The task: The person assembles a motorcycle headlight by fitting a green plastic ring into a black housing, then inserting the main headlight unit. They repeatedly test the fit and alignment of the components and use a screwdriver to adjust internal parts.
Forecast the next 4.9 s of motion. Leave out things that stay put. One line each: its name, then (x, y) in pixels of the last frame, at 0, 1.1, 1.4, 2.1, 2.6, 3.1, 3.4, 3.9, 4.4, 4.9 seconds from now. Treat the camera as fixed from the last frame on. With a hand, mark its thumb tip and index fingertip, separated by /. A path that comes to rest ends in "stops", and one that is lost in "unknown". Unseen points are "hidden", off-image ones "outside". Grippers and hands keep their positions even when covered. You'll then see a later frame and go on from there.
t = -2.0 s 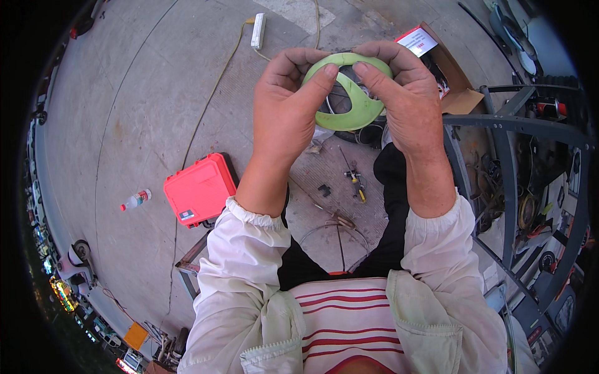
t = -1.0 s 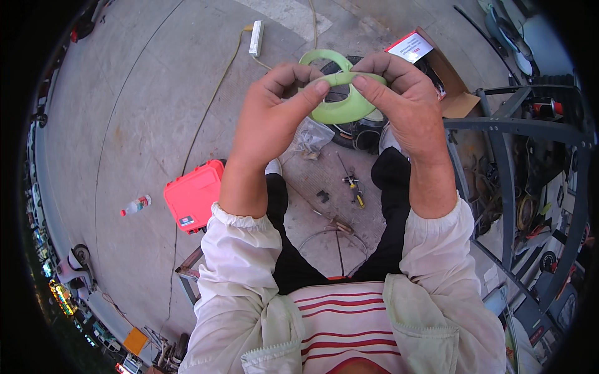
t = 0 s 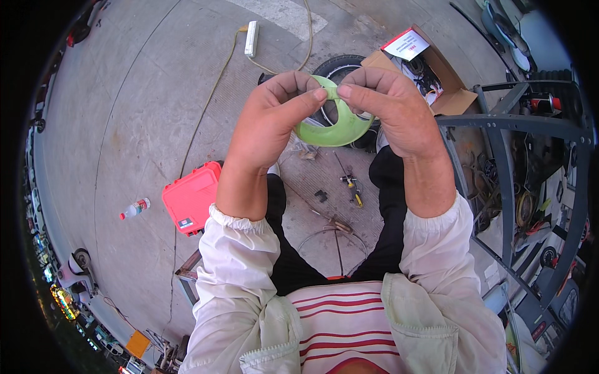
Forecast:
green plastic headlight cover ring: (334, 112) (335, 116) (321, 98) (429, 54) (454, 79) (455, 88) (431, 102) (405, 261) (345, 306) (339, 292)
black headlight unit with clear lens: (366, 136) (366, 136) (366, 136) (366, 136) (366, 136) (435, 111) (458, 122) (419, 333) outside outside
left hand: (325, 93)/(326, 95) (325, 94)/(326, 98) (282, 73)/(289, 83) (332, 92)/(323, 102) (350, 115)/(348, 123) (358, 115)/(352, 117) (353, 115)/(354, 109) (327, 191)/(327, 143) (323, 278)/(313, 224) (293, 299)/(310, 239)
right hand: (343, 91)/(338, 90) (344, 91)/(337, 92) (352, 74)/(342, 71) (480, 62)/(467, 64) (498, 93)/(487, 93) (494, 97)/(482, 98) (471, 90)/(450, 93) (422, 318)/(436, 191) (362, 339)/(379, 268) (353, 311)/(387, 270)

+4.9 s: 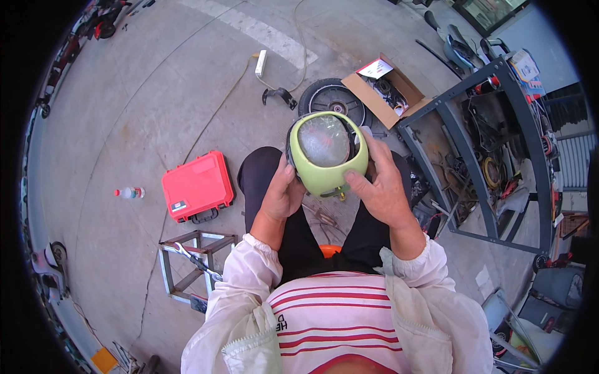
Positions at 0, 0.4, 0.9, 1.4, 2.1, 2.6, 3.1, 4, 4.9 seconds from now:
green plastic headlight cover ring: (328, 154) (321, 151) (316, 155) (318, 158) (318, 166) (320, 177) (322, 177) (330, 199) (329, 200)
black headlight unit with clear lens: (323, 146) (316, 146) (310, 152) (309, 157) (308, 164) (311, 170) (319, 171) (339, 192) (338, 192)
left hand: (290, 165)/(304, 139) (292, 176)/(299, 135) (282, 165)/(303, 140) (291, 175)/(302, 139) (294, 189)/(298, 139) (296, 194)/(298, 143) (296, 170)/(298, 146) (307, 183)/(315, 173) (305, 184)/(312, 175)
right hand: (342, 176)/(361, 131) (336, 179)/(353, 131) (332, 182)/(346, 134) (337, 174)/(344, 133) (351, 169)/(343, 139) (349, 176)/(342, 141) (347, 165)/(338, 144) (345, 177)/(332, 170) (344, 176)/(332, 173)

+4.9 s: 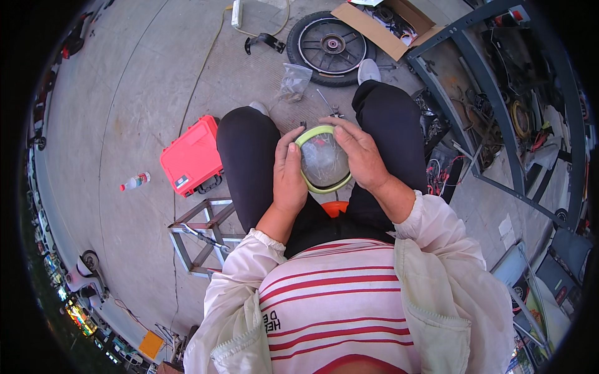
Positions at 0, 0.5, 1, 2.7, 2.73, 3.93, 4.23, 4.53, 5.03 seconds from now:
green plastic headlight cover ring: (324, 159) (325, 163) (324, 169) (305, 164) (305, 164) (306, 142) (307, 142) (308, 144) (311, 146)
black headlight unit with clear lens: (324, 158) (324, 156) (324, 159) (306, 160) (306, 160) (306, 141) (307, 139) (309, 147) (313, 150)
left hand: (292, 144)/(300, 130) (300, 156)/(304, 130) (305, 165)/(306, 138) (263, 126)/(289, 126) (263, 126)/(289, 126) (309, 181)/(271, 117) (307, 175)/(274, 119) (283, 124)/(293, 118) (280, 114)/(306, 126)
right hand: (337, 129)/(323, 125) (343, 143)/(329, 123) (332, 170)/(331, 125) (320, 163)/(319, 122) (320, 162)/(319, 122) (328, 187)/(325, 113) (325, 176)/(324, 114) (326, 127)/(313, 120) (338, 115)/(316, 144)

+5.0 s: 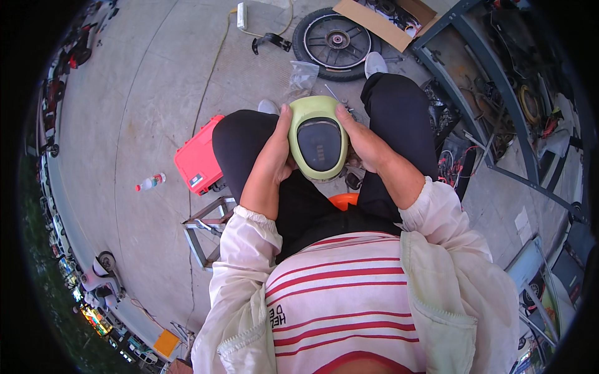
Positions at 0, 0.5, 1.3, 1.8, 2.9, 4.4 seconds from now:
green plastic headlight cover ring: (317, 137) (318, 133) (324, 122) (341, 126) (336, 106) outside
black headlight unit with clear lens: (319, 140) (320, 138) (319, 122) (329, 126) (322, 110) (266, 4)
left hand: (285, 106)/(312, 117) (294, 108)/(313, 118) (333, 162)/(282, 101) (346, 152)/(292, 104) (296, 115)/(266, 92) (233, 2)/outside
right hand: (341, 104)/(322, 134) (341, 104)/(325, 135) (359, 98)/(320, 103) (360, 96)/(320, 102) (333, 131)/(358, 80) (264, 17)/outside

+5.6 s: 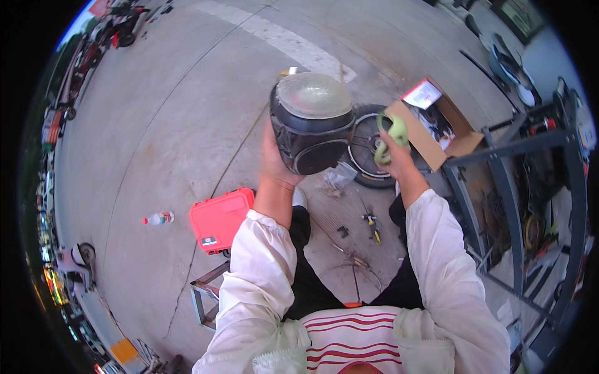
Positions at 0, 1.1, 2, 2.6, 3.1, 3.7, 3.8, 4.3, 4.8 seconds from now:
green plastic headlight cover ring: (391, 138) (384, 161) stops
black headlight unit with clear lens: (313, 122) (300, 117) (330, 111) (338, 107) (344, 105) (345, 104) (346, 104) (341, 104) (341, 109)
left hand: (272, 114)/(305, 99) (275, 108)/(305, 92) (299, 105)/(317, 97) (288, 98)/(299, 95) (300, 97)/(305, 93) (301, 98)/(308, 91) (303, 98)/(311, 90) (296, 97)/(309, 96) (293, 95)/(316, 97)
right hand: (380, 134)/(393, 136) (331, 159)/(357, 93) (343, 139)/(368, 93) (339, 148)/(368, 92) (355, 133)/(357, 102) (348, 139)/(360, 97) (347, 138)/(362, 95) (349, 123)/(360, 107) (346, 124)/(361, 105)

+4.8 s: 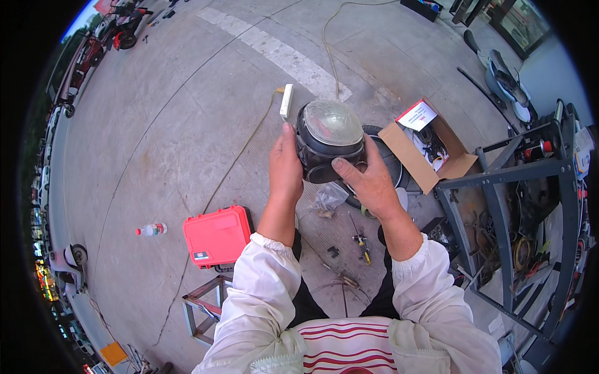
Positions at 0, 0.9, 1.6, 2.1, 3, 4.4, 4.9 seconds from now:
black headlight unit with clear lens: (330, 140) (351, 126) (349, 139) (350, 139) (340, 132) stops
left hand: (283, 124)/(307, 126) (324, 138)/(311, 115) (314, 133)/(321, 126) (319, 134)/(325, 131) (315, 135)/(332, 137) (292, 129)/(331, 121) (283, 130)/(323, 119)
right hand: (334, 160)/(352, 135) (343, 151)/(372, 125) (337, 156)/(380, 123) (343, 151)/(375, 124) (376, 126)/(377, 119) (378, 152)/(389, 108) (378, 156)/(384, 107)

